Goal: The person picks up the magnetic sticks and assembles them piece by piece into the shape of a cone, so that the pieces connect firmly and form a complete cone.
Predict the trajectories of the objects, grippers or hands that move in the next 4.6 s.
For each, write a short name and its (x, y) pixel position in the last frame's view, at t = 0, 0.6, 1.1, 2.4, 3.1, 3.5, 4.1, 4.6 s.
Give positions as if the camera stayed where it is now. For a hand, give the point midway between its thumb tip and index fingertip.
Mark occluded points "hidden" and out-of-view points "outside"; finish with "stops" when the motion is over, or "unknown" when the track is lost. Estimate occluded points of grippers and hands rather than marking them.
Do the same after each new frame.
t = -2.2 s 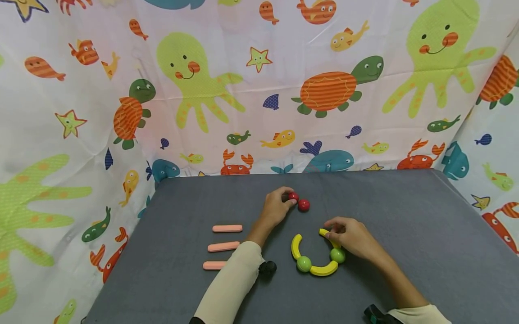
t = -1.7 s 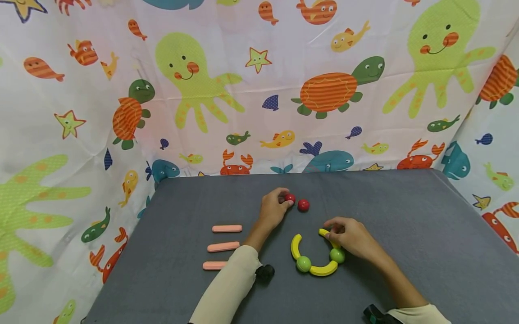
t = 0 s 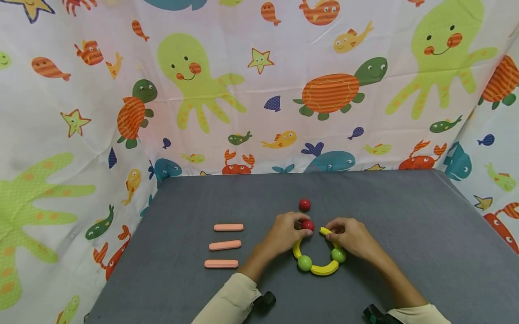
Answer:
red magnetic ball: (307, 226) (311, 228) (311, 230) (312, 229) (312, 228) (313, 229) (317, 232) (321, 233)
left hand: (313, 225) (316, 227) (313, 227) (301, 233) (306, 230) (303, 231) (274, 241) (237, 246)
right hand: (327, 232) (325, 232) (324, 232) (324, 231) (325, 231) (322, 228) stops

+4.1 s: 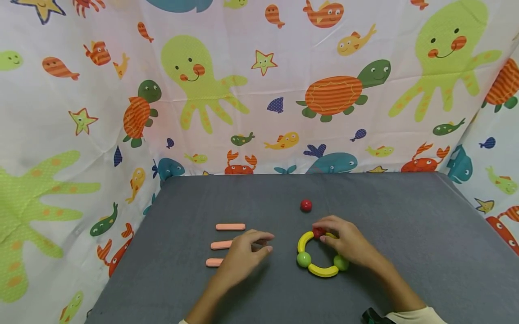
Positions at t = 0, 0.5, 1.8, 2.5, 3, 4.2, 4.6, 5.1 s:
yellow and green magnetic ring assembly: (322, 255) (320, 255) (320, 247) (317, 247) (314, 247) (308, 251) (308, 251) (310, 247)
red magnetic ball: (319, 232) (323, 234) (337, 238) (336, 243) (334, 246) (326, 255) (326, 254) (330, 250)
pink magnetic stick: (217, 262) (217, 262) (237, 248) (271, 228) (290, 219) (305, 220) (305, 220) (310, 215)
left hand: (276, 241) (239, 245) (243, 246) (275, 232) (293, 224) (308, 222) (300, 224) (268, 224)
right hand: (317, 231) (322, 231) (334, 237) (334, 242) (334, 244) (324, 253) (325, 253) (328, 249)

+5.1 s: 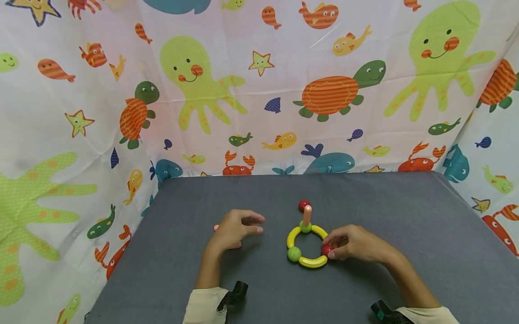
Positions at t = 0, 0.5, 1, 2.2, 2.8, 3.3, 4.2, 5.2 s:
red magnetic ball: (328, 249) (329, 247) (333, 245) (328, 252) (321, 254) (318, 254) stops
pink magnetic stick: (307, 215) (310, 212) (314, 210) (318, 212) (317, 212) (317, 212) (317, 212) (318, 216)
pink magnetic stick: (234, 246) (234, 246) (225, 245) (258, 217) (279, 217) (285, 221) (289, 222) (290, 221)
left hand: (266, 224) (235, 233) (224, 245) (260, 221) (282, 224) (290, 226) (293, 228) (294, 231)
right hand: (325, 249) (327, 247) (331, 245) (329, 248) (324, 250) (320, 251) (320, 246) (318, 224)

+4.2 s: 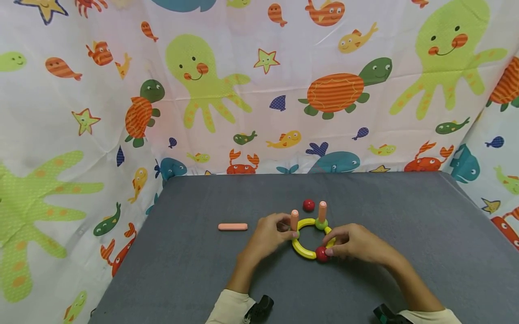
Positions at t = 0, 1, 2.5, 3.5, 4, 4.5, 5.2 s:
red magnetic ball: (322, 254) (321, 255) (299, 247) (295, 242) stops
pink magnetic stick: (322, 212) (323, 215) (332, 233) stops
pink magnetic stick: (294, 221) (295, 221) (313, 209) stops
left hand: (298, 228) (298, 230) (313, 218) (308, 213) (290, 216) (267, 217) (237, 218)
right hand: (325, 246) (323, 224) (332, 247) stops

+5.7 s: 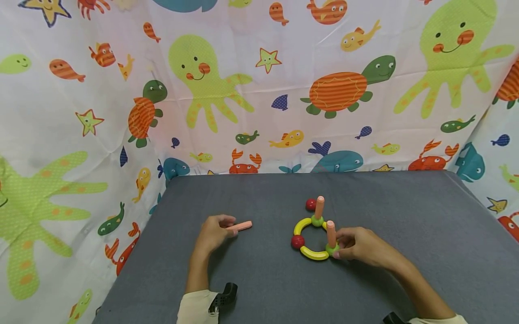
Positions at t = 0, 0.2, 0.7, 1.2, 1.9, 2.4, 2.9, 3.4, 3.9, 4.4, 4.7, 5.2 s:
pink magnetic stick: (239, 227) (240, 228) (244, 225) (266, 220) (293, 221) (299, 225) stops
left hand: (239, 225) (239, 228) (244, 226) (267, 223) (297, 225) (304, 229) (304, 231) (304, 231) (306, 227) stops
right hand: (332, 249) (332, 249) (332, 249) (332, 249) (332, 249) (332, 249) (332, 249) (335, 237) (328, 205) (317, 199) stops

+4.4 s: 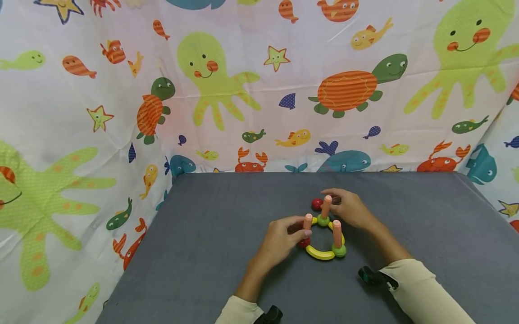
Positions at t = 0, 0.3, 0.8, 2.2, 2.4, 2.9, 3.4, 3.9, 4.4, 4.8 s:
red magnetic ball: (317, 204) (317, 204) (320, 204) (343, 200) (343, 196) (332, 195) (329, 197) (322, 205) (319, 209) (319, 209)
right hand: (324, 199) (320, 202) (323, 201) (344, 198) (343, 195) (335, 194) (332, 197) (325, 204) stops

